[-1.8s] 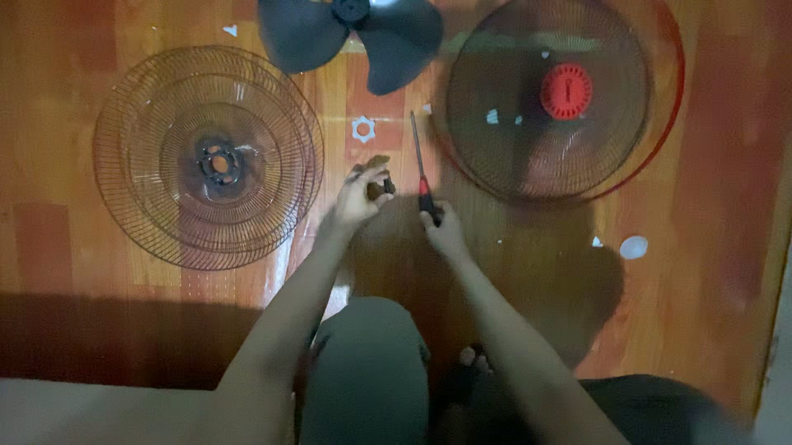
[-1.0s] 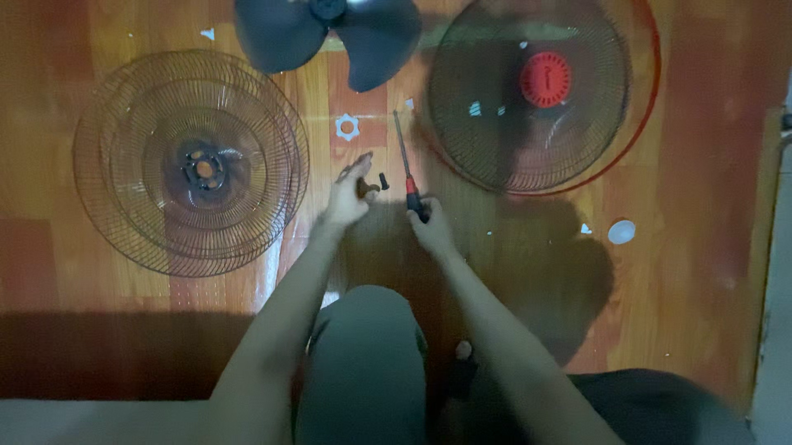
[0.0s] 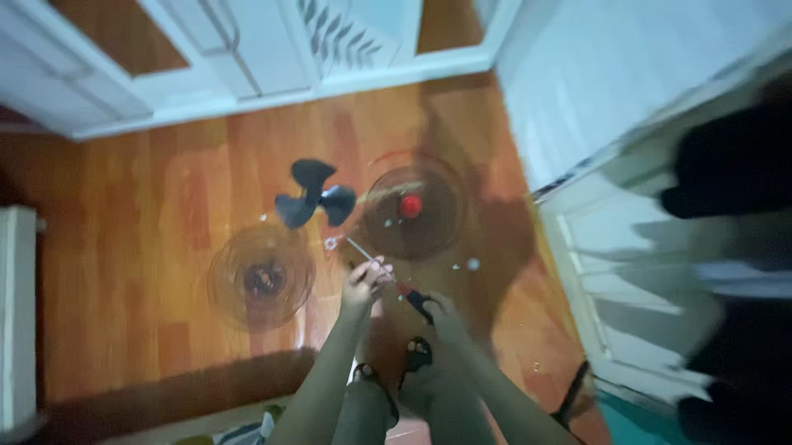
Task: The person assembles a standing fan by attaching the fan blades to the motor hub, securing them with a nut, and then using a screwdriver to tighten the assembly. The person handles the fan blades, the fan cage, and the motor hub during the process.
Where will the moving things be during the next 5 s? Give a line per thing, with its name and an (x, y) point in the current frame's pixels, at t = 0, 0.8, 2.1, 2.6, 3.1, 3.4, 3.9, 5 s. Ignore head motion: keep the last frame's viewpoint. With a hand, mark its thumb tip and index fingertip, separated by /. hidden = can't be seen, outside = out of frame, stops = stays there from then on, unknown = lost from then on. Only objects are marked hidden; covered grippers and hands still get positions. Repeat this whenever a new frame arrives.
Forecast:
red and black screwdriver: (398, 286) outside outside outside outside outside outside outside
left hand: (376, 265)/(382, 260) outside outside outside outside outside outside outside
right hand: (426, 302)/(424, 303) outside outside outside outside outside outside outside

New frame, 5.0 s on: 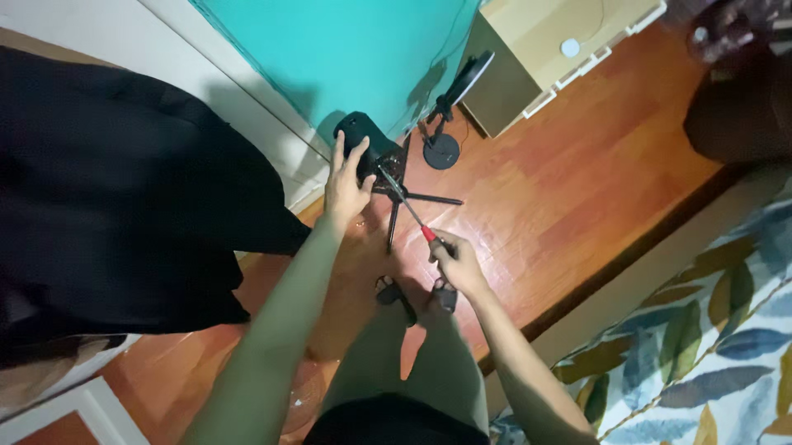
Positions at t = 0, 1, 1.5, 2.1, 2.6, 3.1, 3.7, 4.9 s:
red and black screwdriver: (426, 231) (428, 146) (427, 165) (435, 152) (430, 152) (426, 159) stops
left hand: (373, 179)/(366, 137) (370, 101)/(357, 72) (390, 100)/(370, 75) (383, 95)/(365, 70) (384, 95)/(366, 71) stops
right hand: (429, 246)/(426, 233) (441, 155)/(477, 164) (439, 175)/(478, 177) (452, 170)/(490, 159) (448, 161)/(482, 158) (441, 167)/(474, 163) (486, 181)/(470, 164) (456, 180)/(486, 169)

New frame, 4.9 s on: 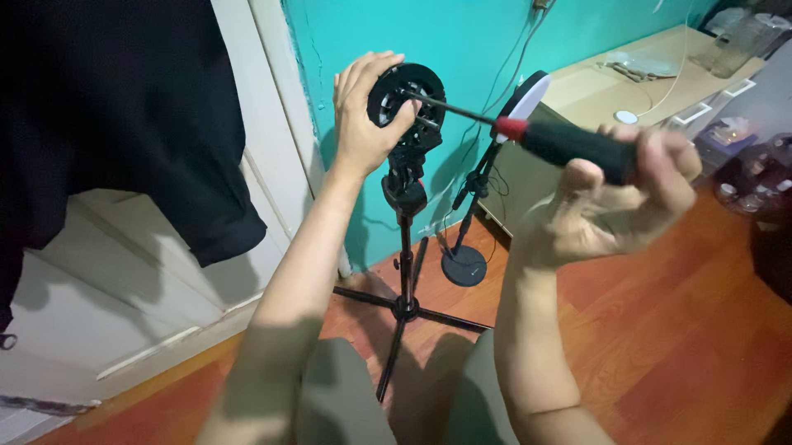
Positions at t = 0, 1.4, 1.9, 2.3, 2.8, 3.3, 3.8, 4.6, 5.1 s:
red and black screwdriver: (520, 131) (536, 137) (538, 131) (546, 132) (545, 131) (541, 138) (551, 132) (553, 128) (567, 130)
left hand: (414, 105)/(400, 62) (425, 109)/(412, 63) stops
right hand: (596, 169)/(675, 139) (599, 168)/(706, 142) (604, 174)/(704, 150) (600, 173)/(704, 151) (618, 164)/(736, 147) (599, 161)/(717, 144) (600, 166)/(729, 154) (599, 141)/(722, 139) (617, 154)/(726, 155)

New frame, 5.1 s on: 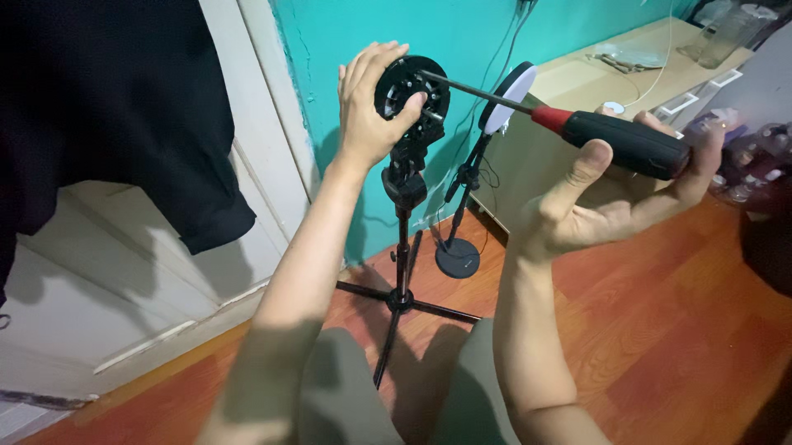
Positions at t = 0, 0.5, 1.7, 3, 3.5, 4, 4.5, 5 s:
red and black screwdriver: (554, 119) (557, 121) (503, 144) (482, 157) (476, 159) stops
left hand: (421, 101)/(405, 51) (411, 98)/(403, 70) (407, 126)/(391, 51) (437, 147)/(378, 63) (429, 130)/(376, 67) (429, 128)/(377, 66) (425, 123)/(375, 62) (426, 121)/(374, 61)
right hand: (602, 142)/(707, 144) (600, 145)/(710, 147) (537, 167)/(626, 164) (576, 204)/(572, 163) (600, 200)/(568, 173) (547, 230)/(599, 183) (514, 202)/(589, 185) (521, 207)/(596, 182)

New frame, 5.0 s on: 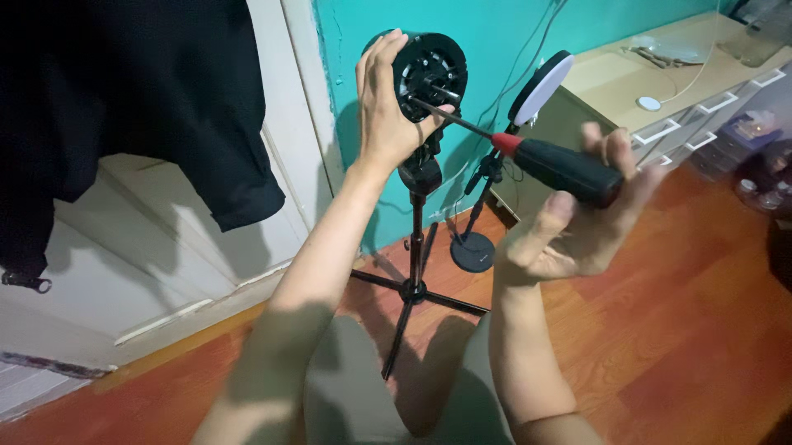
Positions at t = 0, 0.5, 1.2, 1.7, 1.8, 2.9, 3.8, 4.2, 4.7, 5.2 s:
red and black screwdriver: (511, 146) (511, 145) (519, 143) (521, 143) (518, 140) (534, 161) (523, 162) (533, 170) stops
left hand: (453, 106)/(403, 41) (455, 106)/(405, 40) (455, 105)/(407, 35) (456, 98)/(404, 27) (451, 98)/(396, 29) (453, 98)/(390, 32) (433, 106)/(406, 40) stops
right hand: (557, 196)/(644, 172) (559, 194)/(656, 179) (566, 189)/(650, 160) (546, 188)/(640, 157) (553, 177)/(649, 153) (545, 192)/(608, 156) (528, 189)/(609, 153) (555, 199)/(628, 174) (556, 209)/(652, 178) (567, 210)/(676, 174)

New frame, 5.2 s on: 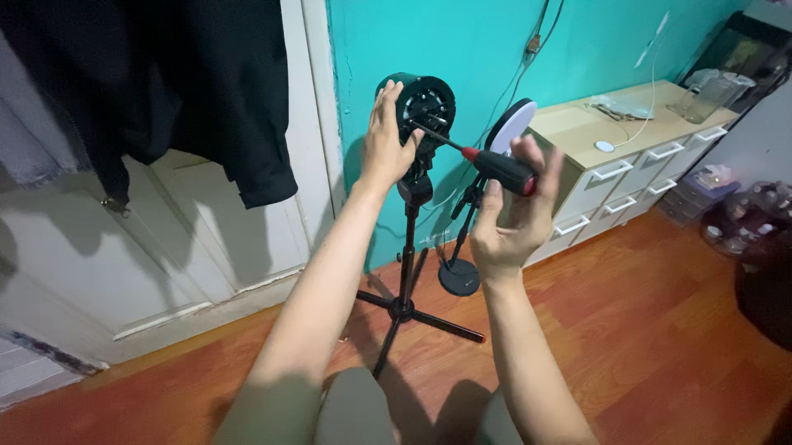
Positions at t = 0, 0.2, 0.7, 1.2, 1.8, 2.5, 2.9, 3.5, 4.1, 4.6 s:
red and black screwdriver: (473, 155) (471, 155) (482, 153) (493, 145) (492, 146) (507, 161) (506, 165) (504, 171) (500, 168) (490, 164)
left hand: (418, 132)/(397, 83) (419, 133)/(398, 84) (418, 128)/(401, 79) (414, 125)/(416, 115) (413, 126)/(417, 114) (415, 124)/(413, 121) (433, 142)/(401, 75) (432, 142)/(401, 83) (422, 132)/(407, 83) (421, 130)/(406, 82)
right hand: (497, 183)/(556, 151) (490, 178)/(540, 151) (494, 176)/(547, 148) (521, 172)/(574, 145) (512, 170)/(569, 138) (533, 183)/(594, 161) (527, 190)/(578, 167) (527, 196)/(581, 178) (526, 197)/(582, 177) (514, 191)/(567, 171)

